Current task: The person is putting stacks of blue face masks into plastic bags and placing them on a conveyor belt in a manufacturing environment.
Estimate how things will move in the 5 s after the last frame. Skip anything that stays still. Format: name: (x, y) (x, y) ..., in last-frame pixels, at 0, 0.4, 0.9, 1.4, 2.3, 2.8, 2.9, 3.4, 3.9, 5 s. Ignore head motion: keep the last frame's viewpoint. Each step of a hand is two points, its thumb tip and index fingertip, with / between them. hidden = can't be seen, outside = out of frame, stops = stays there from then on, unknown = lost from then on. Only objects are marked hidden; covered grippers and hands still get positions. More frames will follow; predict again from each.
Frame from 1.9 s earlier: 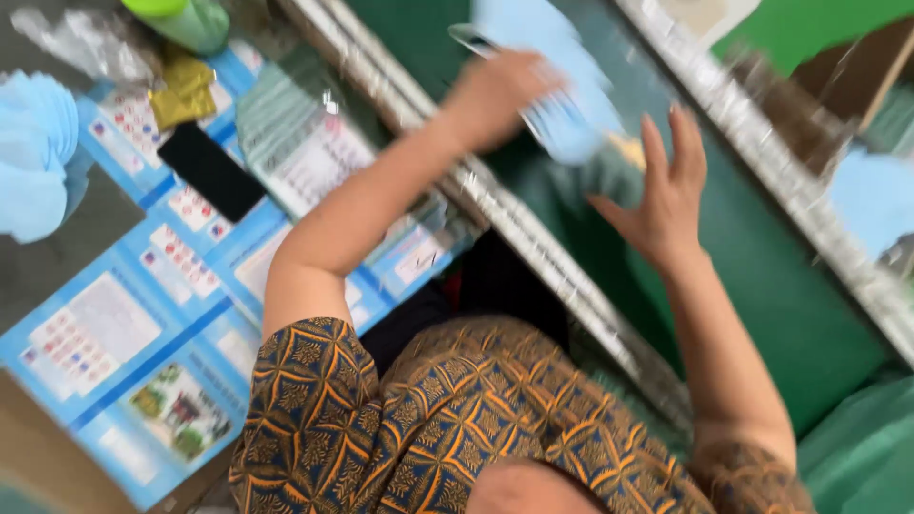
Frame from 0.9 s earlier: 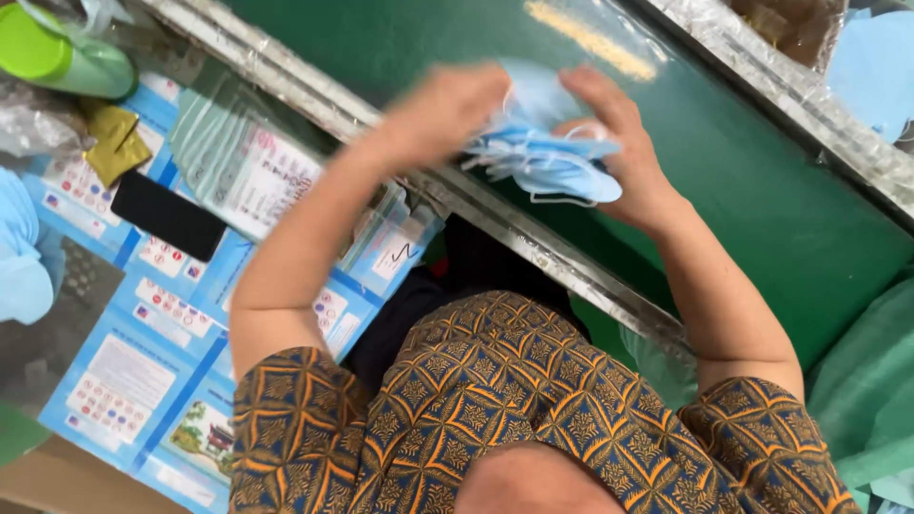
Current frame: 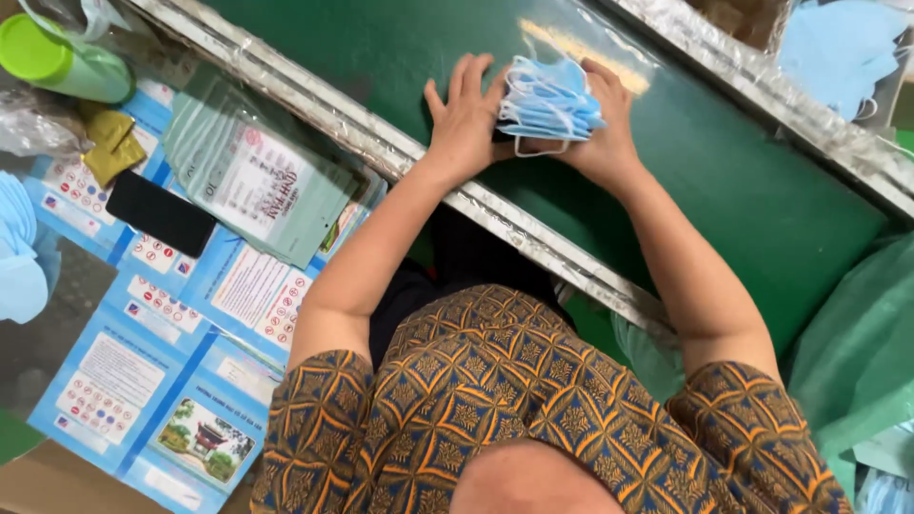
stack of blue face masks: (547, 103) (569, 105) (591, 187) (656, 66) (520, 85) (484, 227) (485, 211) (472, 210) (446, 207) outside
printed clear plastic bag: (271, 188) (271, 188) (271, 188) (243, 203) (329, 159) (447, 230) (453, 219) (442, 205) (423, 193) outside
left hand: (524, 148)/(511, 62) (529, 141)/(526, 81) (484, 191)/(522, 159) (299, 246)/(296, 235) (430, 180)/(422, 181) (428, 178)/(429, 173) (435, 183)/(434, 177) (425, 179)/(423, 164) (374, 167)/(372, 159) (408, 174)/(409, 165)
right hand: (530, 154)/(562, 90) (544, 136)/(572, 73) (540, 134)/(544, 79) (591, 108)/(578, 100) (453, 145)/(452, 125) (496, 219)/(485, 204) (476, 236)/(479, 209) (440, 167)/(440, 141) (520, 137)/(526, 134) (629, 171)/(633, 158)

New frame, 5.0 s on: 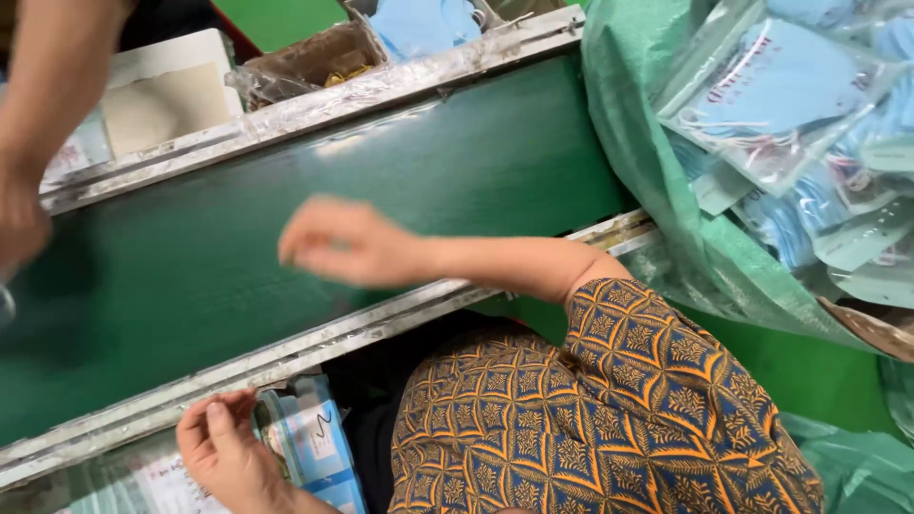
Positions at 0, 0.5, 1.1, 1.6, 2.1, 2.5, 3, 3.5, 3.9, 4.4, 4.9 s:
stack of blue face masks: hidden outside outside outside outside outside outside (196, 366) (181, 364) (189, 355) (203, 367)
left hand: (215, 408)/(208, 403) (266, 360)/(249, 349) (263, 341)/(258, 340) (261, 341)/(257, 341) (253, 341)/(244, 340) (135, 367)/outside outside (242, 402)/(144, 398) (290, 350)/(183, 325) (275, 342)/(208, 327) (289, 334)/(221, 316)
right hand: (304, 258)/(291, 252) (323, 396)/(302, 391) (325, 394)/(284, 375) (321, 399)/(281, 380) (320, 390)/(280, 372) (309, 398)/(253, 378) (302, 394)/(249, 374) (288, 322)/(258, 313) (260, 346)/(220, 296) (262, 355)/(212, 269) (271, 360)/(213, 287)

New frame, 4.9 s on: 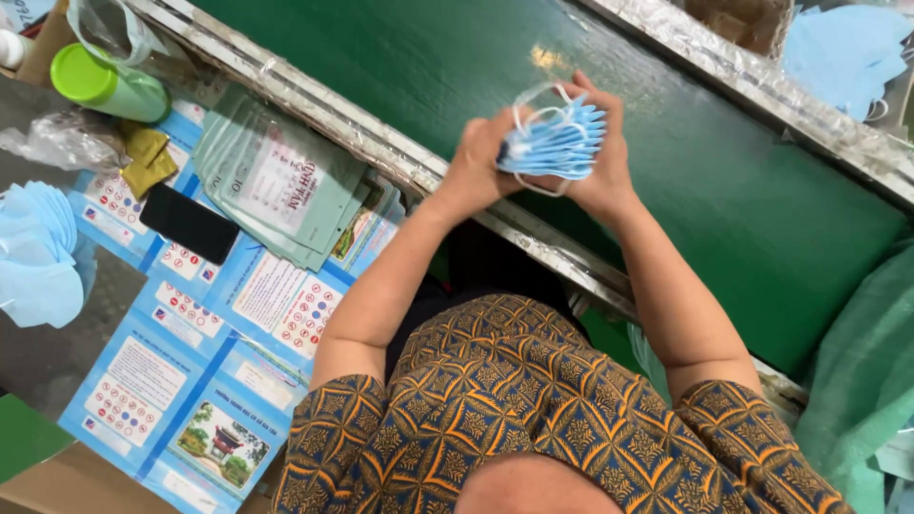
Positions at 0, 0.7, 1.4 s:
stack of blue face masks: (553, 138) (539, 137) (528, 143)
printed clear plastic bag: (281, 183) (281, 183) (206, 190)
left hand: (537, 174)/(531, 108) (327, 215)/(324, 194) (262, 212)/(263, 217)
right hand: (519, 177)/(572, 87) (578, 139)/(576, 105) (568, 141)/(577, 115)

